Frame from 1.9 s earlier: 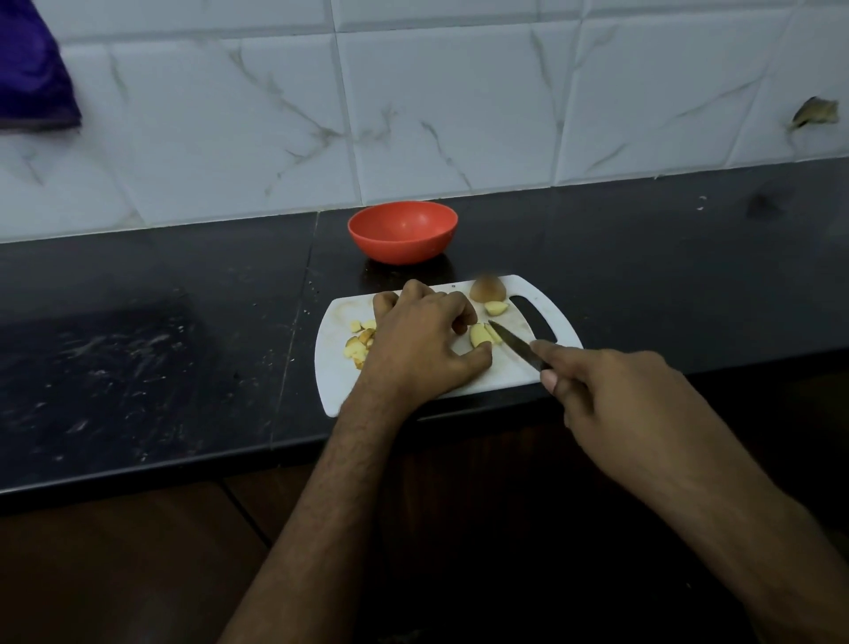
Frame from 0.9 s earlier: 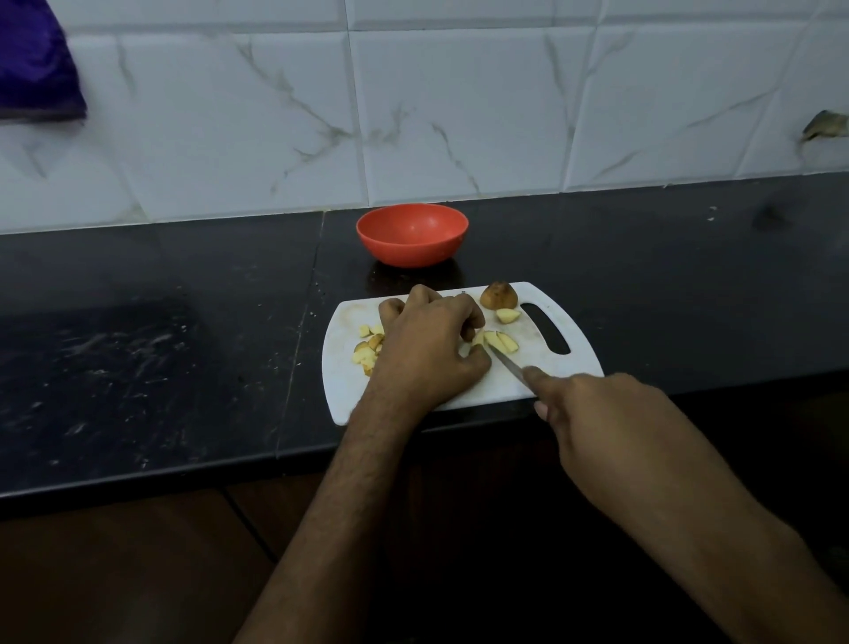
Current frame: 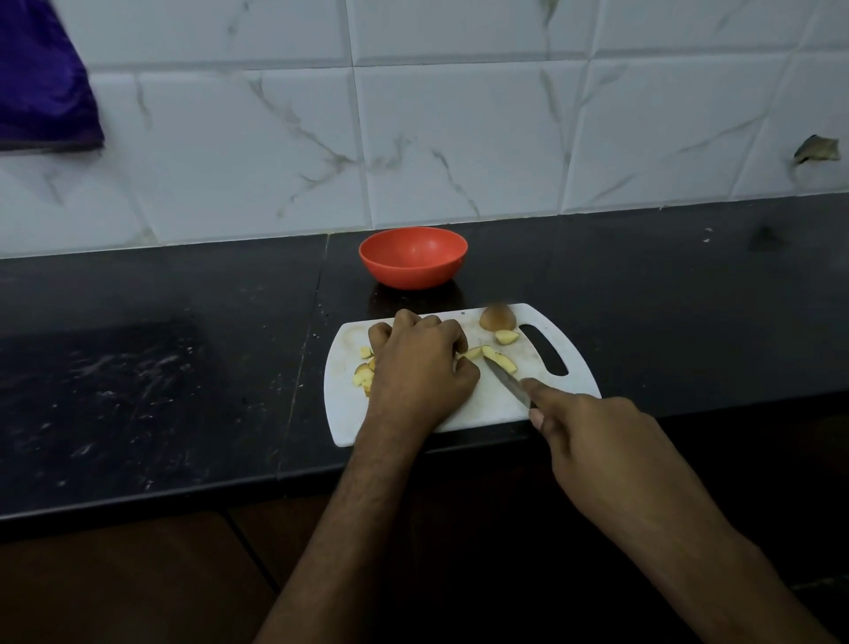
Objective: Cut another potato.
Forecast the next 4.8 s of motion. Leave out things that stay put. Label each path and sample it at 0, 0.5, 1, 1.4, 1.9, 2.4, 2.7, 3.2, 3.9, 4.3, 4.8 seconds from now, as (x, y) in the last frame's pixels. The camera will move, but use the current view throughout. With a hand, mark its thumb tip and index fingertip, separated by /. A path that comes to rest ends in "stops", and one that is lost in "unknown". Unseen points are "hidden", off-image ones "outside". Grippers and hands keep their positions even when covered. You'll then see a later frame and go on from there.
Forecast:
small black-handled knife: (525, 397) (520, 391) (503, 384) (513, 398) (513, 389) (539, 381) (548, 374) (526, 393) (542, 406) (559, 398) (570, 389)
pale potato slice: (472, 353) (477, 362) (469, 363) (463, 359) (489, 364) (494, 360) (498, 360) (485, 361) (481, 370) hidden hidden
left hand: (466, 352)/(465, 341) (470, 356)/(471, 345) (472, 353)/(472, 344) (473, 354)/(465, 340) (489, 370)/(495, 364) (460, 330)/(452, 330) (493, 356)/(503, 338) (488, 354)/(490, 346) (496, 366)/(508, 341) (471, 339)/(464, 339) (500, 355)/(501, 317)
right hand: (534, 390)/(513, 350) (522, 392)/(506, 349) (507, 378)/(487, 340) (514, 395)/(491, 364) (519, 392)/(488, 344) (542, 380)/(519, 331) (548, 376)/(530, 332) (525, 382)/(505, 343) (542, 394)/(512, 365) (564, 382)/(537, 347) (575, 380)/(550, 346)

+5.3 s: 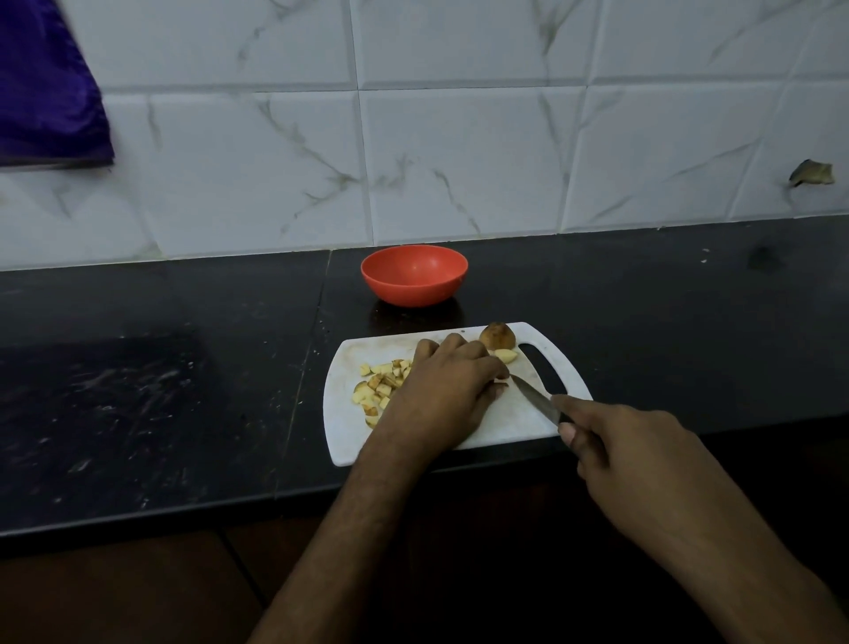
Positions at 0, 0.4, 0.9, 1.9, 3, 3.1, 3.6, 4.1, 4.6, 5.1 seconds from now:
small black-handled knife: (556, 416) (542, 413) (518, 416) (542, 419) (536, 356) (542, 352) (551, 348) (548, 357) (534, 407) (528, 405)
rounded pale potato slice: (505, 355) (505, 355) (505, 355) (505, 355) (505, 355) (505, 355) (504, 366) (503, 379) hidden hidden
left hand: (504, 377)/(511, 364) (489, 380)/(500, 376) (490, 374)/(497, 375) (492, 379)/(520, 354) (503, 367)/(495, 342) (507, 365)/(495, 351) (521, 356)/(512, 349) (502, 373)/(500, 365) stops
right hand: (558, 403)/(539, 367) (542, 403)/(524, 360) (521, 408)/(499, 384) (545, 411)/(524, 375) (547, 362)/(533, 331) (557, 362)/(543, 327) (564, 361)/(553, 326) (561, 367)/(551, 333) (539, 404)/(517, 365) (531, 402)/(510, 355)

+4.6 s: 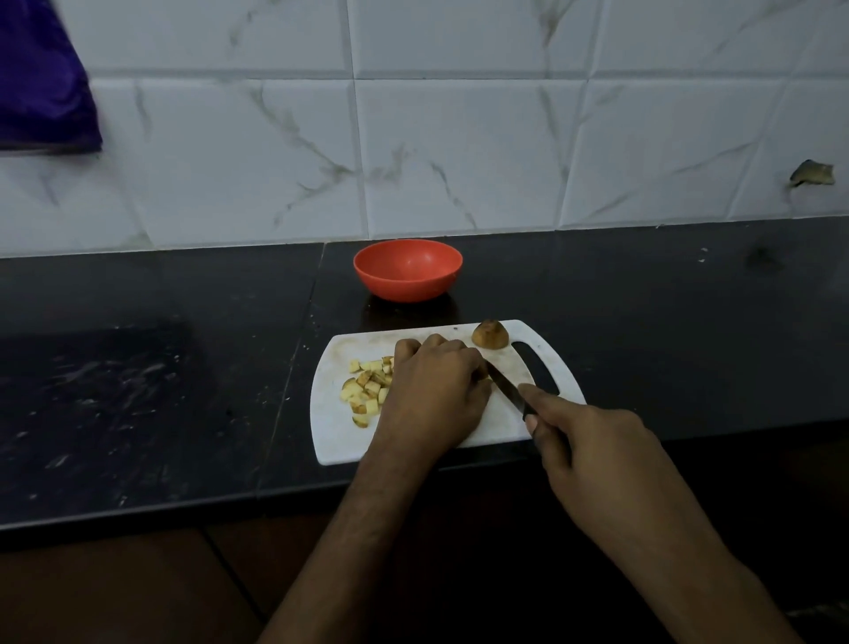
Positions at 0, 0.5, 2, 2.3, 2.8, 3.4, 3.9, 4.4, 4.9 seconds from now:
small black-handled knife: (524, 408) (518, 406) (532, 417) (524, 417) (504, 407) (541, 425) (564, 416) (563, 412) (554, 416)
rounded pale potato slice: hidden hidden (481, 385) (481, 385) (495, 386) (513, 388) (513, 388) (509, 393) (507, 395)
left hand: (492, 371)/(488, 370) (492, 371)/(492, 367) (484, 367)/(480, 363) (478, 368)/(482, 363) (474, 366)/(480, 367) (493, 385)/(500, 358) (447, 359)/(458, 342) (515, 381)/(512, 372) (504, 386)/(505, 380)
right hand: (529, 405)/(507, 365) (520, 403)/(501, 354) (534, 418)/(515, 376) (528, 412)/(509, 371) (505, 400)/(485, 368) (549, 423)/(525, 374) (573, 408)/(550, 368) (570, 408)/(549, 368) (560, 413)/(541, 369)

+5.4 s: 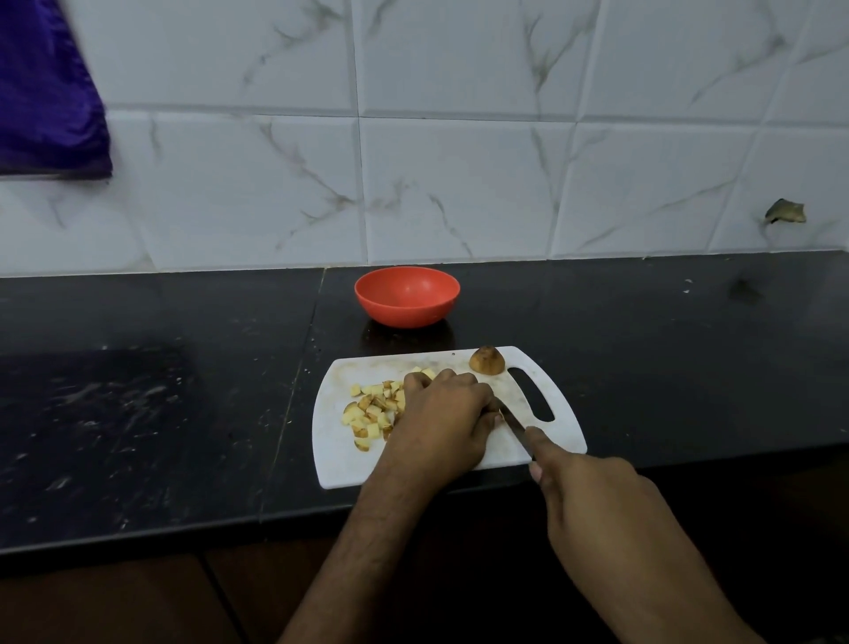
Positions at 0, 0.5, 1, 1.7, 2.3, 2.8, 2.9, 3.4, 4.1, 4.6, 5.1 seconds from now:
small black-handled knife: (525, 440) (520, 438) (529, 448) (533, 448) (550, 439) (525, 373) (521, 346) (521, 346) (520, 354) (519, 355) (513, 359)
brown unpeeled potato chunk: (487, 360) (487, 360) (487, 360) (487, 360) (487, 360) (487, 360) (487, 360) (494, 359) (486, 384) (486, 394) (486, 393)
rounded pale potato slice: (497, 420) (488, 411) (501, 415) (482, 393) hidden hidden hidden hidden hidden hidden hidden
left hand: (499, 404)/(497, 406) (494, 417)/(499, 368) (486, 400)/(496, 395) (454, 385)/(453, 372) (484, 390)/(460, 357) (497, 397)/(490, 338) (496, 396)/(490, 338) (507, 353)/(484, 349) (513, 395)/(508, 371) (518, 399)/(489, 366) (495, 392)/(477, 377)
right hand: (533, 455)/(514, 409) (525, 446)/(508, 393) (534, 450)/(517, 397) (544, 457)/(526, 406) (557, 438)/(538, 389) (536, 380)/(524, 340) (532, 361)/(524, 326) (533, 355)/(523, 326) (532, 357)/(521, 330) (531, 357)/(521, 331) (521, 371)/(517, 334)

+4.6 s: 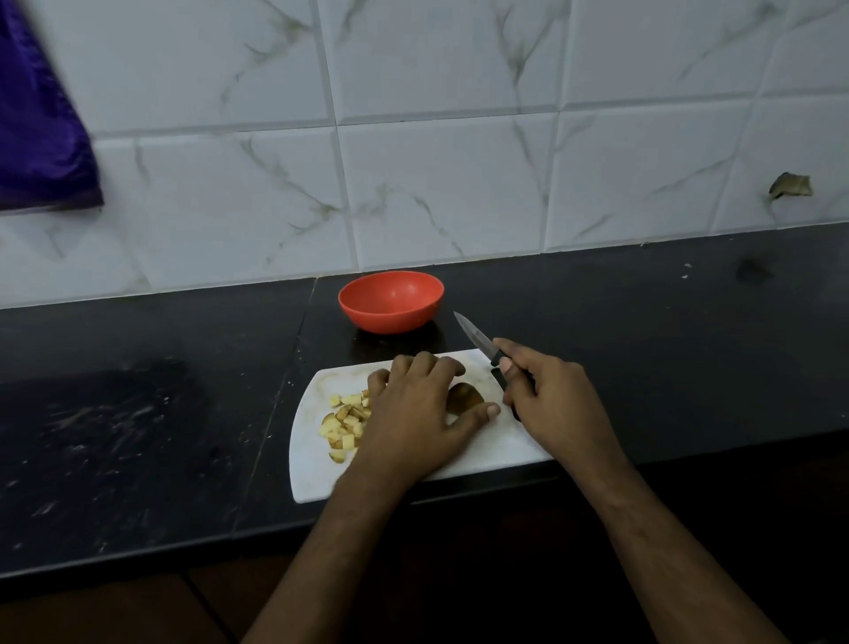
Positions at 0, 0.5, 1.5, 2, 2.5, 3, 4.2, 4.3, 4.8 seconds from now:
small black-handled knife: (496, 356) (486, 361) (472, 410) (470, 411) (478, 417) (473, 415) (476, 434) (476, 442) (499, 414)
left hand: (493, 402)/(466, 369) (470, 396)/(453, 381) (454, 391)/(458, 385) (450, 395)/(459, 387) (459, 392)/(455, 382) (449, 392)/(456, 384) (444, 391)/(453, 379) (439, 390)/(446, 372) (477, 398)/(466, 379)
right hand: (507, 358)/(497, 331) (494, 373)/(489, 336) (485, 416)/(459, 380) (478, 402)/(453, 367) (480, 410)/(473, 352) (485, 421)/(463, 368) (494, 464)/(469, 396) (492, 468)/(472, 401) (507, 424)/(485, 385)

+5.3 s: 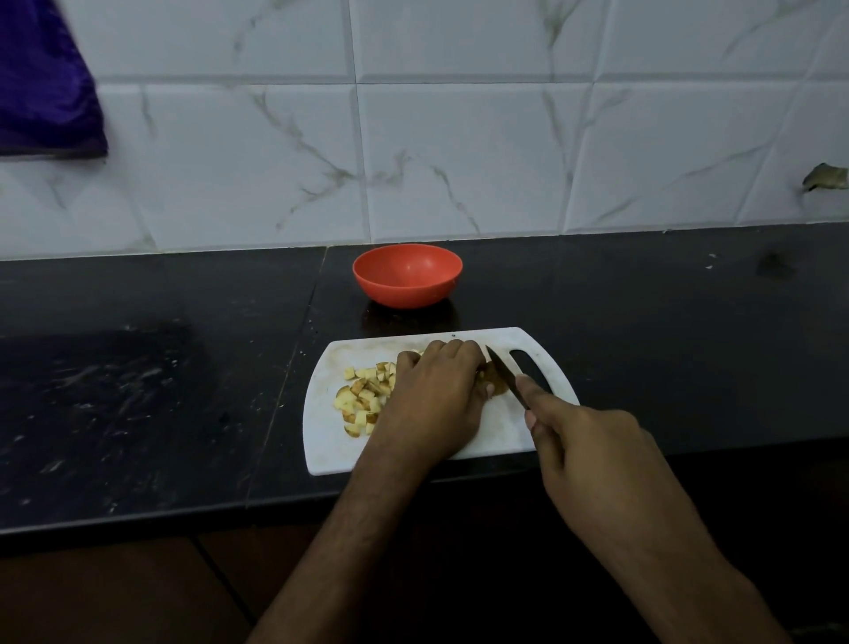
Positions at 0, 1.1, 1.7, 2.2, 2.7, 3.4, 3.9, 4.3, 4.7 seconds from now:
small black-handled knife: (519, 392) (502, 387) (516, 426) (529, 395) (519, 384) (513, 379) (506, 382) (514, 407) (541, 407)
left hand: (492, 375)/(486, 363) (486, 369)/(487, 361) (489, 377)/(489, 350) (497, 370)/(492, 365) (500, 367)/(499, 365) (498, 366)/(499, 356) (493, 366)/(492, 360) (496, 369)/(487, 363) (507, 381)/(508, 356)
right hand: (529, 400)/(504, 355) (516, 397)/(500, 387) (525, 437)/(503, 380) (536, 400)/(512, 361) (533, 394)/(513, 344) (523, 384)/(504, 337) (506, 388)/(491, 365) (526, 417)/(505, 369) (552, 414)/(531, 367)

